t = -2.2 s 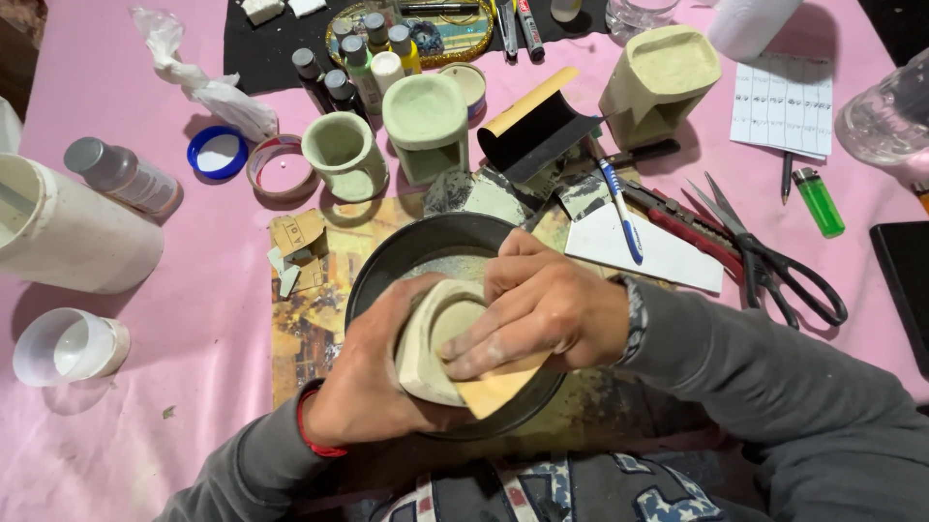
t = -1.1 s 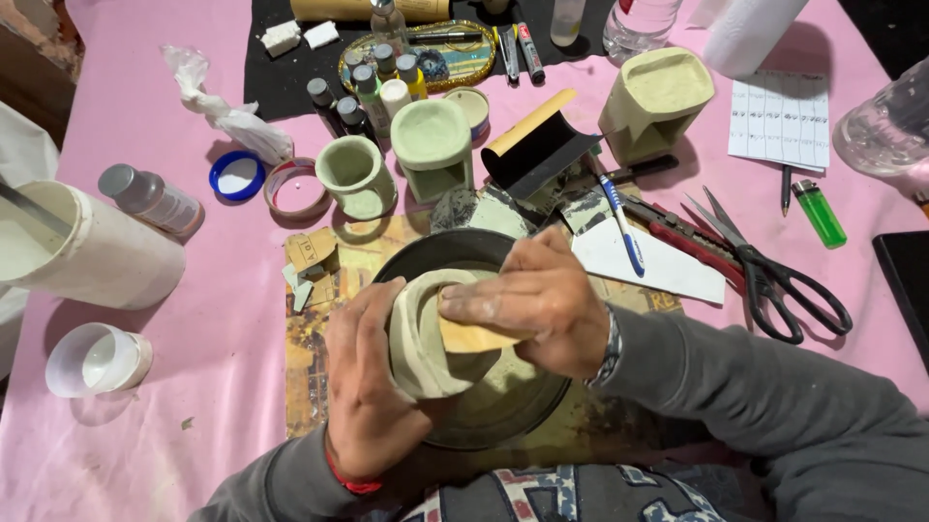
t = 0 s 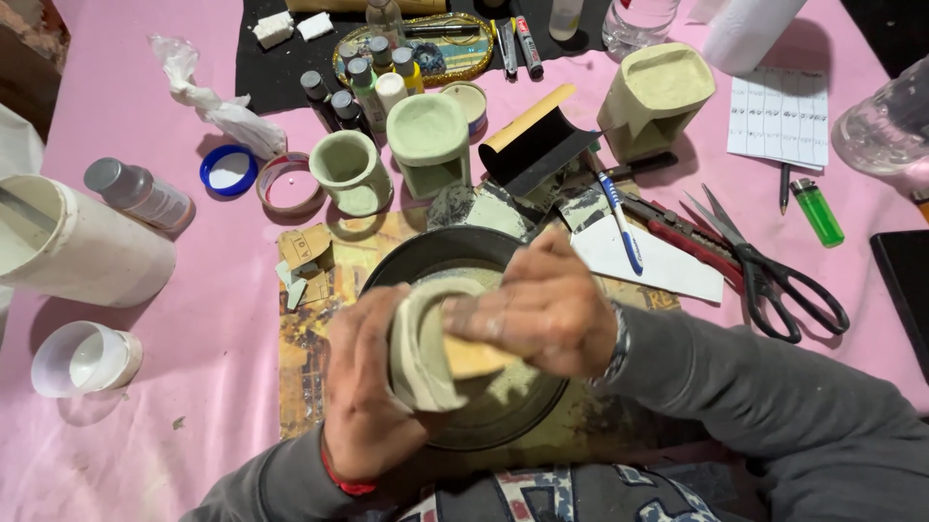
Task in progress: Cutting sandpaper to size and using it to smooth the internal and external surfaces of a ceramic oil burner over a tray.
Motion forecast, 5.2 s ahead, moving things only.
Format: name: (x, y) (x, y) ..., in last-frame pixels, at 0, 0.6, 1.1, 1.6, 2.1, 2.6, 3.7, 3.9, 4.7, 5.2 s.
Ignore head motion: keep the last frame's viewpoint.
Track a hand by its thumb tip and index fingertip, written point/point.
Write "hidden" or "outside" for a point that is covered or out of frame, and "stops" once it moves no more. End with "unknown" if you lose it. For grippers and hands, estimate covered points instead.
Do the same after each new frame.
square cream ceramic oil burner: (433, 345) (436, 341) (434, 345) (436, 346) (433, 344) (437, 336) (430, 344) (436, 348) (446, 367) (442, 334)
small tan-backed sandpaper piece: (476, 355) (480, 343) (474, 363) (473, 373) (467, 367) (472, 345) (490, 262) (497, 266) (495, 323) (516, 246)
left hand: (457, 378)/(399, 285) (457, 383)/(402, 288) (458, 377)/(405, 286) (456, 385)/(408, 289) (457, 381)/(409, 288) (462, 382)/(410, 284) (435, 376)/(450, 292) (449, 385)/(461, 296) (447, 443)/(472, 305) (467, 397)/(423, 273)
right hand: (480, 342)/(444, 336) (483, 327)/(454, 318) (474, 348)/(444, 336) (465, 350)/(440, 342) (476, 338)/(444, 330) (476, 325)/(447, 311) (493, 333)/(466, 287) (483, 330)/(468, 285) (483, 373)/(457, 334) (526, 287)/(461, 261)

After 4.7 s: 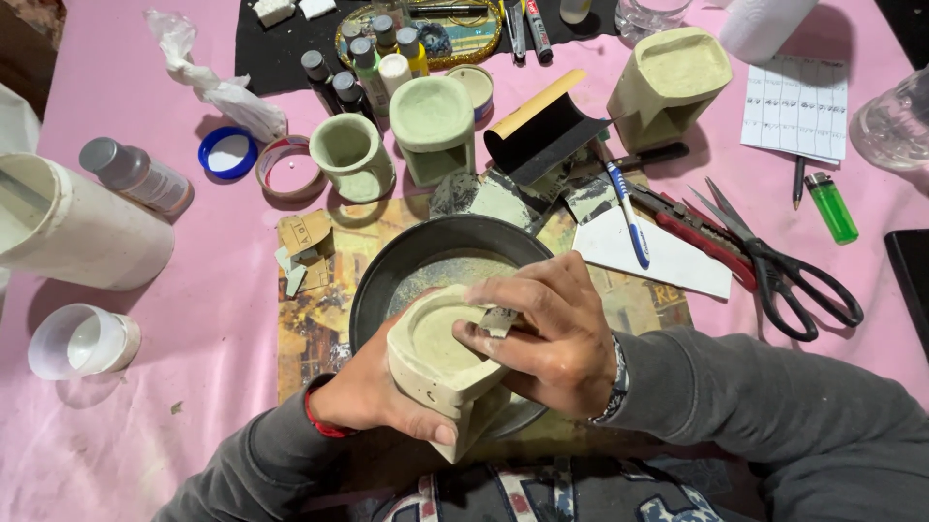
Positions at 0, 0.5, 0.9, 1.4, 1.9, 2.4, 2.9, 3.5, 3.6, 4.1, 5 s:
square cream ceramic oil burner: (447, 362) (444, 328) (434, 313) (447, 325) (441, 323) (434, 318) (439, 318) stops
small tan-backed sandpaper piece: (498, 319) (522, 239) (499, 292) (455, 302) (475, 283) (472, 279) (484, 286) (477, 317) (484, 281) (485, 288) (465, 331)
left hand: (447, 441)/(474, 299) (468, 393)/(425, 266) (437, 356)/(398, 259) (465, 371)/(416, 269) (459, 364)/(407, 272) (459, 357)/(400, 266) (445, 358)/(404, 270) (445, 374)/(406, 276) stops
right hand: (484, 370)/(459, 329) (531, 282)/(465, 255) (506, 322)/(480, 264) (479, 321)/(457, 315) (499, 322)/(453, 315) (480, 327)/(451, 314) (487, 329)/(455, 305) (479, 358)/(447, 331) (480, 332)/(454, 312) (488, 347)/(455, 302) (470, 336)/(461, 327)

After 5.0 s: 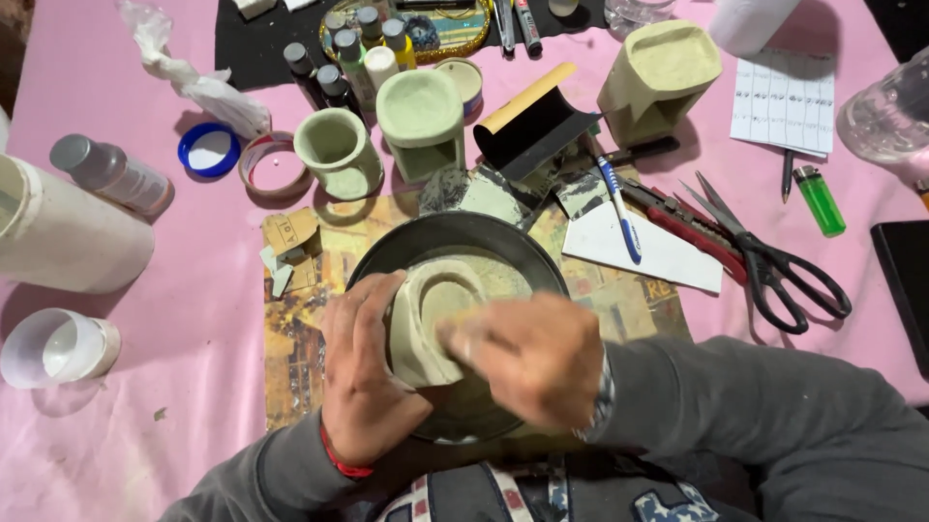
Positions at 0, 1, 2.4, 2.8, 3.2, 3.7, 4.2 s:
square cream ceramic oil burner: (434, 322) (438, 328) (437, 331) (438, 328) (438, 327) (431, 321) (434, 340)
small tan-backed sandpaper piece: (456, 332) (451, 299) (451, 324) (452, 320) (452, 298) (499, 294) (537, 241)
left hand: (432, 373)/(398, 279) (426, 385)/(406, 281) (433, 381)/(404, 284) (430, 380)/(406, 281) (425, 381)/(404, 282) (431, 366)/(387, 269) (393, 291)/(464, 306)
right hand: (461, 337)/(451, 328) (464, 331)/(447, 307) (463, 335)/(442, 326) (476, 340)/(450, 320) (462, 335)/(450, 304) (499, 299)/(471, 288) (513, 250)/(504, 234)

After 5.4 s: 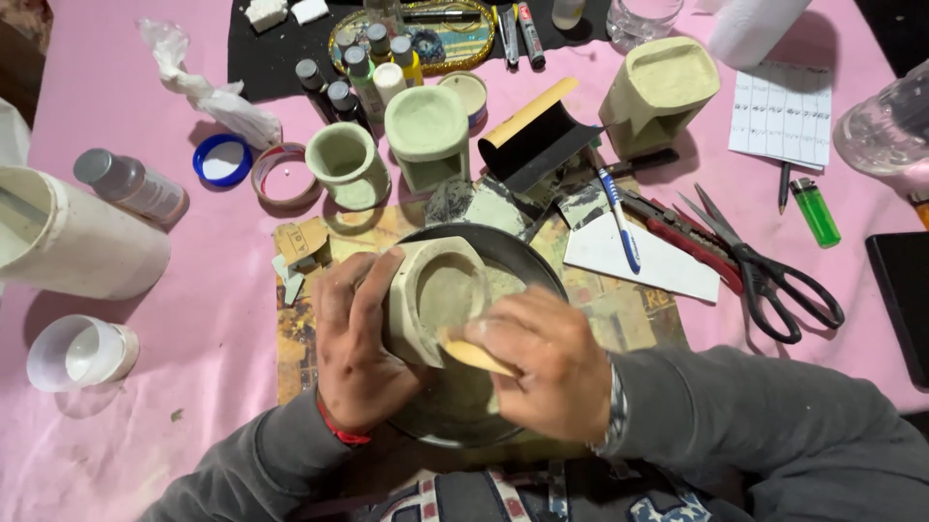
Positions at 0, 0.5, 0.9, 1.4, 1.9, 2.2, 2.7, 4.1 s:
square cream ceramic oil burner: (434, 300) (423, 300) (428, 298) (426, 311) (436, 317) (434, 322) (441, 320) (447, 333)
small tan-backed sandpaper piece: (476, 355) (457, 345) (472, 330) (488, 345) (489, 351) (480, 336) (473, 370) (482, 385)
left hand: (429, 336)/(395, 256) (427, 344)/(387, 250) (424, 336)/(393, 253) (412, 353)/(409, 266) (420, 360)/(414, 267) (436, 364)/(424, 265) (418, 362)/(420, 268) (429, 379)/(437, 274)
right hand: (499, 353)/(456, 322) (486, 341)/(442, 325) (492, 346)/(459, 330) (472, 347)/(462, 329) (478, 352)/(458, 335) (516, 330)/(507, 331) (505, 356)/(468, 345) (508, 360)/(482, 367)

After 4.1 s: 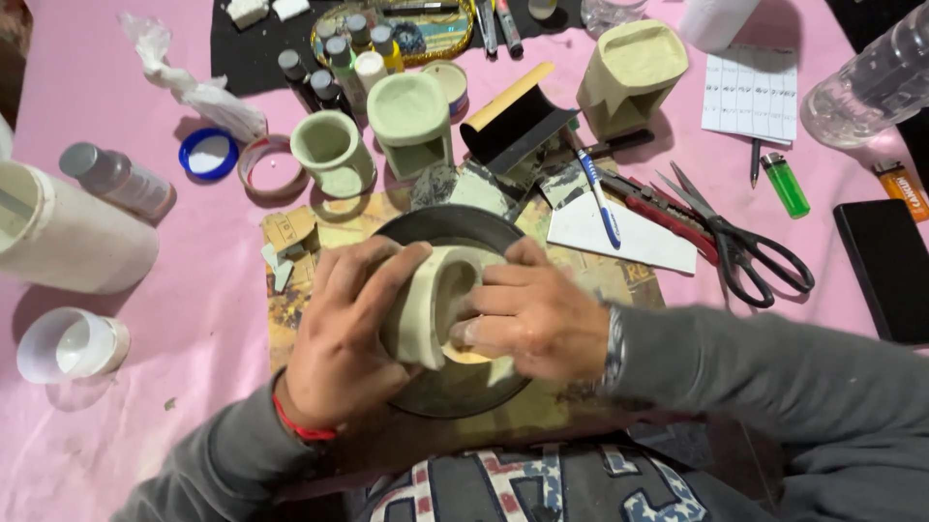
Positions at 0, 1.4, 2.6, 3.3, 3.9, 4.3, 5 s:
square cream ceramic oil burner: (431, 304) (428, 303) (395, 324) (391, 327) (397, 334) (401, 344) (393, 334)
small tan-backed sandpaper piece: (466, 354) (525, 304) (458, 344) (478, 338) (489, 345) (470, 383) (482, 342)
left hand: (416, 352)/(418, 245) (345, 269)/(399, 260) (384, 353)/(371, 271) (399, 340)/(380, 280) (408, 344)/(385, 289) (393, 353)/(381, 284) (393, 335)/(371, 283)
right hand: (491, 330)/(465, 336) (488, 314)/(457, 256) (498, 340)/(460, 334) (493, 365)/(445, 357) (505, 374)/(461, 366) (485, 365)/(465, 368) (466, 346)/(458, 335)

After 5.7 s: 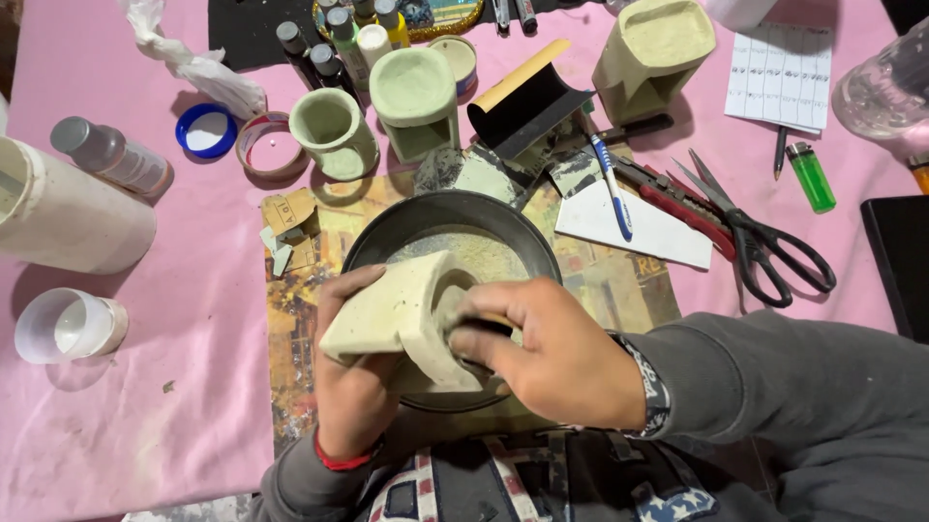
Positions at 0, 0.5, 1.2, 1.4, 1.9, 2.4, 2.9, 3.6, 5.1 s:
small tan-backed sandpaper piece: (489, 323) (492, 324) (468, 378) (474, 350) (485, 376) (476, 360) (471, 334) (478, 349) (520, 239)
left hand: (411, 334)/(384, 278) (385, 344)/(395, 276) (372, 344)/(394, 270) (383, 344)/(417, 300) (389, 336)/(422, 287) (379, 330)/(412, 271) (362, 321)/(366, 267) (369, 315)/(401, 257) (370, 327)/(417, 277)
right hand: (469, 361)/(452, 347) (491, 316)/(502, 312) (473, 361)/(459, 356) (484, 340)/(470, 331) (512, 349)/(473, 348) (496, 381)/(453, 368) (454, 329)/(433, 312) (501, 360)/(458, 355) (488, 351)/(472, 340)

